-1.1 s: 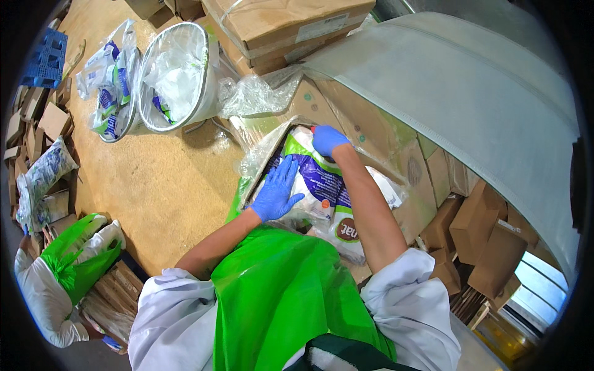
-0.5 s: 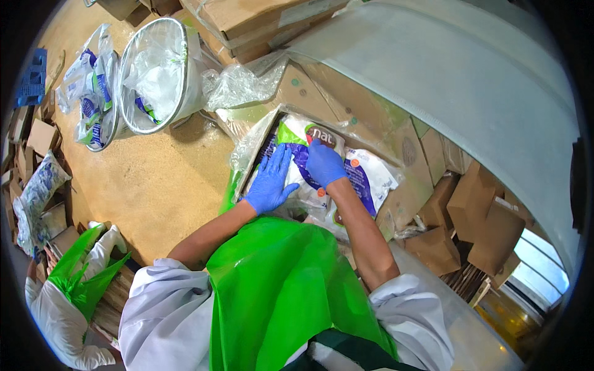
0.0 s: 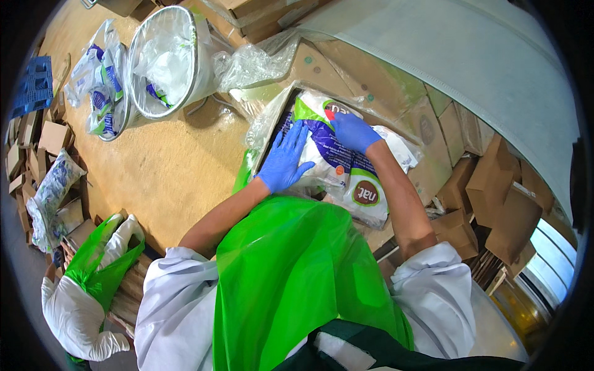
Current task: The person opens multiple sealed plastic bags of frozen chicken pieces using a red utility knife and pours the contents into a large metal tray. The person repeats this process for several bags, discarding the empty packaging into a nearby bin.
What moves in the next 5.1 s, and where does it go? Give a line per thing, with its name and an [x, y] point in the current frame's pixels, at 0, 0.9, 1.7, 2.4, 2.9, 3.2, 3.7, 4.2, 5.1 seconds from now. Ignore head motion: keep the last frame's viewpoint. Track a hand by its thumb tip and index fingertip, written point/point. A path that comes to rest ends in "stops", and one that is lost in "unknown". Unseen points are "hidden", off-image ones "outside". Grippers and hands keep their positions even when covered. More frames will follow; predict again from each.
red utility knife: [331, 116] [346, 177] [341, 202] [337, 205] [337, 200] [328, 213] [361, 246] [362, 234] [369, 297]
white, purple and green chicken bag: [317, 147] [321, 143] [319, 163] [319, 172] [316, 173] [320, 179] [343, 189] [331, 202] [358, 278]
left hand: [314, 163]/[305, 127] [335, 147]/[338, 140] [324, 171]/[326, 175] [333, 209]/[326, 198] [326, 188]/[321, 186] [332, 182]/[328, 183] [359, 194]/[354, 195] [355, 226]/[349, 222] [379, 287]/[375, 283]
right hand: [335, 126]/[338, 127] [349, 163]/[340, 169] [341, 212]/[345, 205] [337, 212]/[342, 201] [336, 203]/[333, 205] [330, 222]/[330, 217] [355, 254]/[358, 247] [350, 231]/[353, 223] [364, 294]/[372, 292]

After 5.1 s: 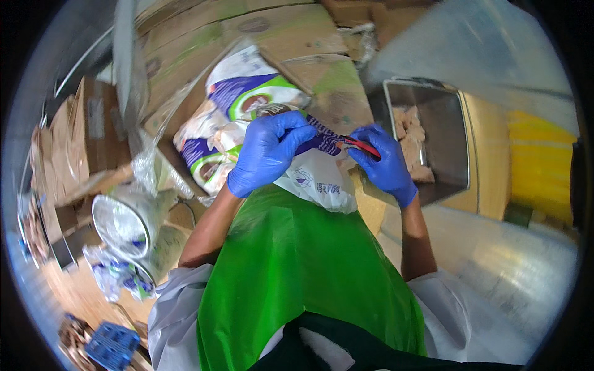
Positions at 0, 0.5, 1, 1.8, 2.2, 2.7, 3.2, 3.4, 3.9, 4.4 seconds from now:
red utility knife: [364, 147] [439, 137] [477, 163] [461, 175] [469, 185] [461, 163] [475, 173] [453, 183] [485, 184] [481, 181]
white, purple and green chicken bag: [299, 153] [435, 143] [462, 163] [457, 149] [469, 155] [472, 130] [458, 147] [448, 149] [482, 146] [484, 141]
left hand: [311, 130]/[307, 134] [462, 148]/[458, 146] [468, 153]/[463, 153] [467, 136]/[461, 135] [473, 132]/[469, 132] [493, 108]/[490, 110] [465, 116]/[460, 120] [450, 122]/[444, 127] [488, 123]/[486, 123] [496, 110]/[496, 118]
right hand: [354, 153]/[359, 141] [447, 136]/[446, 132] [477, 173]/[471, 173] [466, 178]/[458, 186] [473, 189]/[465, 192] [457, 165]/[454, 158] [475, 168]/[473, 172] [450, 177]/[447, 178] [482, 173]/[479, 174] [480, 174]/[477, 172]

